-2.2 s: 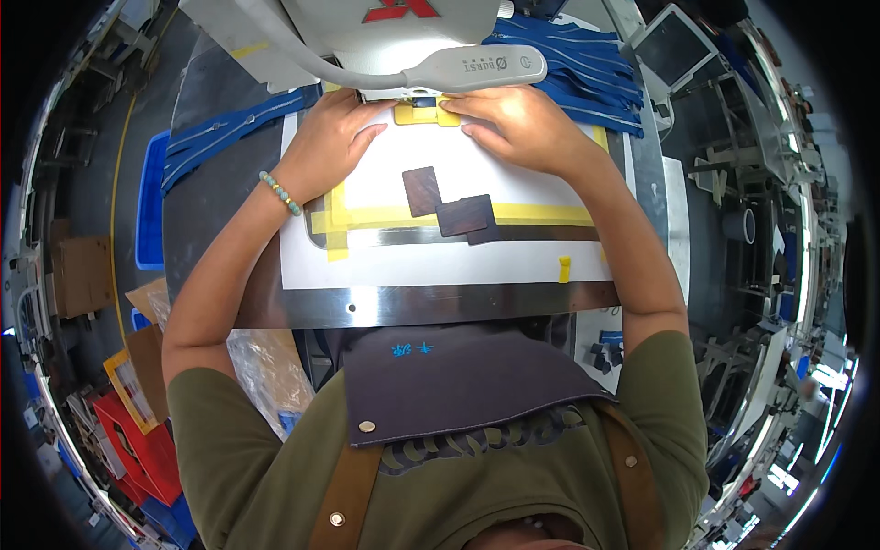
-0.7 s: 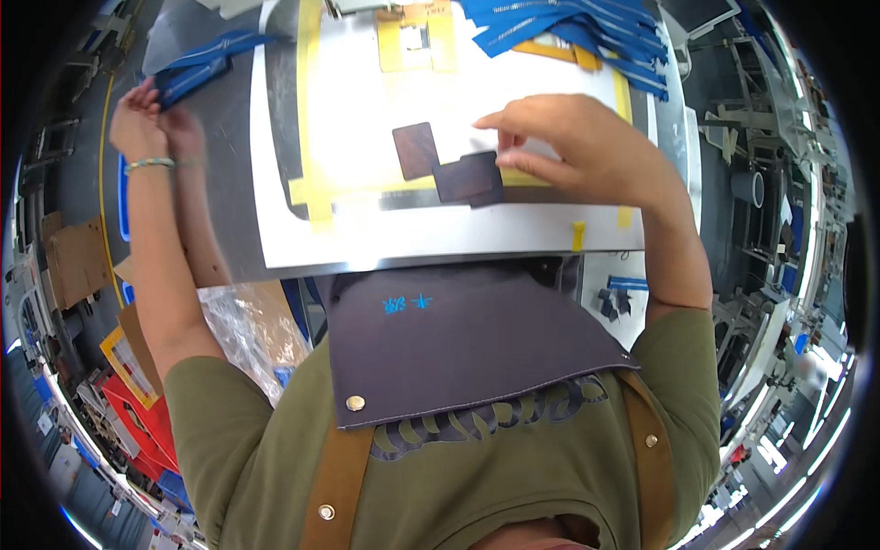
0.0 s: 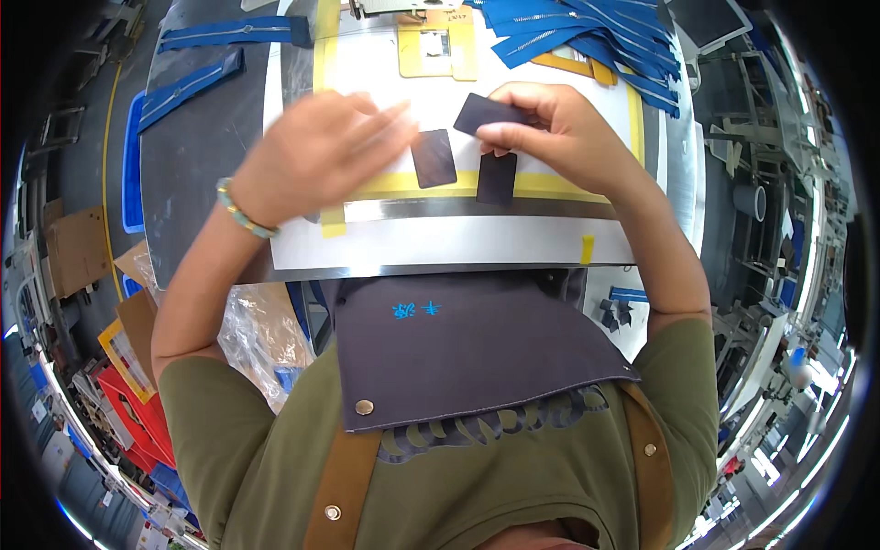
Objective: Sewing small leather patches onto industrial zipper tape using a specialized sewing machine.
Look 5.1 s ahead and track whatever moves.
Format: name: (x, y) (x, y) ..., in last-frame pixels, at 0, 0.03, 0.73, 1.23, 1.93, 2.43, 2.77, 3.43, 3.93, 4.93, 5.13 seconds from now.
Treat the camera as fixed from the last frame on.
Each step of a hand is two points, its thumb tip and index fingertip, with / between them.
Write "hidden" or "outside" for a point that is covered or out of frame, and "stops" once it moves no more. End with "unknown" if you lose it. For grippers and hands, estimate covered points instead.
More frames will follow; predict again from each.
dark leather patch: (491, 117) (496, 112) (378, 65) (432, 35) (420, 36) (432, 38) (434, 40) (428, 38) (428, 37) (428, 35) (413, 35)
left hand: (374, 140)/(405, 125) (388, 146)/(422, 129) (349, 108)/(367, 82) (384, 80)/(424, 52) (396, 59)/(418, 43) (411, 55)/(419, 47) (406, 58)/(419, 49) (427, 28)/(413, 36) (432, 34)/(415, 41) (394, 59)/(407, 50) (382, 65)/(403, 50)
right hand: (482, 151)/(484, 142) (484, 141)/(482, 137) (480, 105)/(467, 81) (475, 84)/(463, 20) (482, 53)/(475, 38) (483, 49)/(474, 38) (468, 62)/(452, 45) (456, 80)/(436, 43) (443, 75)/(443, 49) (470, 27)/(465, 17) (454, 54)/(443, 36)

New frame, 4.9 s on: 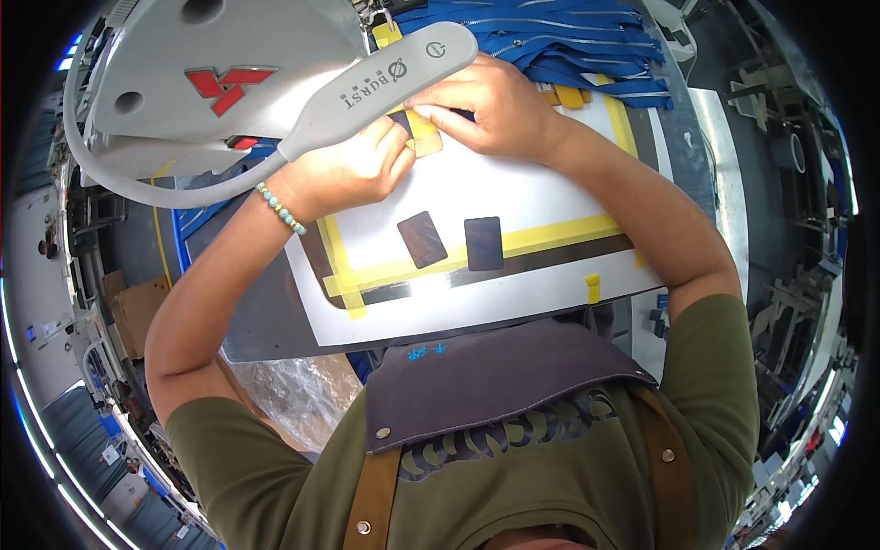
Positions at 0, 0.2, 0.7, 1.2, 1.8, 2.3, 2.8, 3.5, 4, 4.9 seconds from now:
dark leather patch: (400, 125) (387, 129) (383, 130) (392, 131) (395, 135) (386, 135) (382, 133) (399, 128) (394, 127) (389, 129)
blue zipper tape: hidden hidden hidden hidden hidden hidden hidden hidden (538, 29) (623, 17)
left hand: (377, 160)/(384, 149) (368, 168)/(381, 150) (363, 157)/(362, 137) (379, 180)/(381, 139) (385, 179)/(393, 137) (370, 166)/(375, 132) (374, 161)/(377, 132) (386, 162)/(392, 145) (380, 163)/(382, 136) (378, 167)/(378, 149)
right hand: (426, 116)/(419, 105) (421, 148)/(408, 130) (417, 161)/(404, 138) (419, 162)/(401, 137) (422, 157)/(418, 146) (421, 156)/(402, 138) (418, 157)/(406, 141) outside (515, 37)/(517, 27) outside

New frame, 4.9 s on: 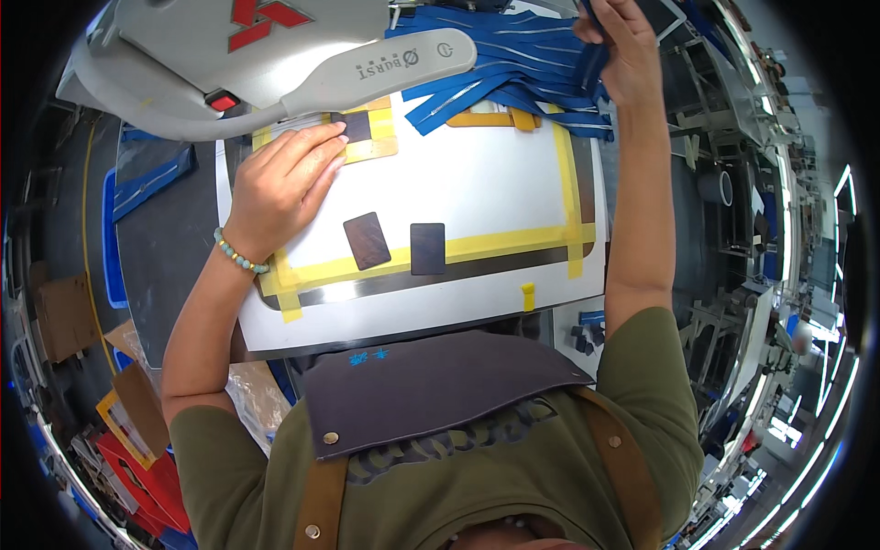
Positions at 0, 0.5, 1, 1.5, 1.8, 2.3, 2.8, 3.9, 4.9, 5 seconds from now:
blue zipper tape: (591, 58) (432, 117) (426, 113) (429, 113) (429, 117) (423, 118) (409, 131) (411, 125) stops
left hand: (333, 163)/(337, 144) (340, 165)/(341, 150) (356, 174)/(358, 136) (357, 171)/(355, 135) (358, 171)/(356, 134) (352, 169)/(351, 133) (332, 182)/(339, 139) (346, 167)/(355, 134) stops
right hand: (585, 5)/(583, 10) (416, 116)/(407, 104) (413, 100)/(397, 84) (426, 110)/(411, 98) (428, 126)/(421, 122) (398, 146)/(370, 126) (396, 155)/(367, 140) (397, 152)/(377, 138) (415, 144)/(401, 134) (424, 143)/(403, 127)

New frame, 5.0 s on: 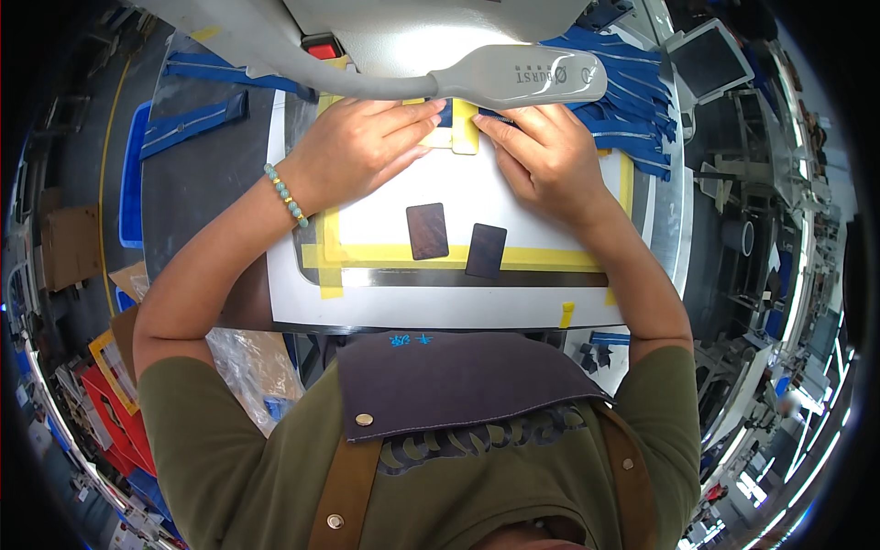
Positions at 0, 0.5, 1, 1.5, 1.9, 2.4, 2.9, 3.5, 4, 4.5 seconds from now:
left hand: (415, 150)/(432, 123) (418, 151)/(437, 123) (407, 155)/(432, 125) (396, 149)/(428, 127) (396, 145)/(429, 124) (396, 143)/(429, 124) (396, 143)/(424, 124) (389, 134)/(415, 112) (377, 130)/(393, 94) (395, 143)/(406, 99)
right hand: (500, 145)/(483, 125) (481, 154)/(455, 130) (475, 148)/(455, 129) (479, 154)/(460, 134) (491, 154)/(473, 132) (495, 157)/(473, 135) (491, 155)/(469, 134) (482, 146)/(461, 118) (494, 137)/(476, 109) (494, 116)/(495, 94)

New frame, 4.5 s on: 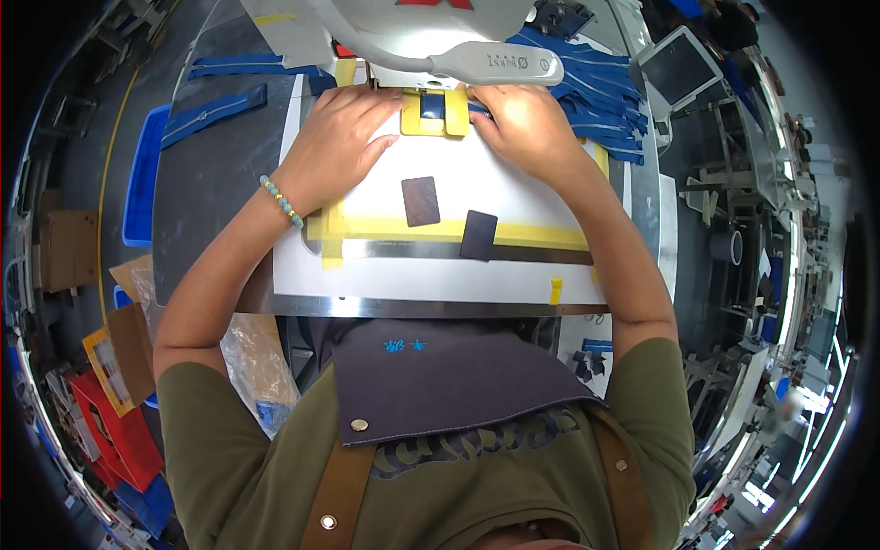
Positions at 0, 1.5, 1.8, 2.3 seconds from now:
dark leather patch: (432, 106) (343, 98) hidden hidden
blue zipper tape: (481, 109) (358, 178) (176, 116) (262, 110)
left hand: (389, 137)/(400, 100) (306, 105)/(335, 85) (154, 82)/(154, 60) (214, 96)/(218, 69)

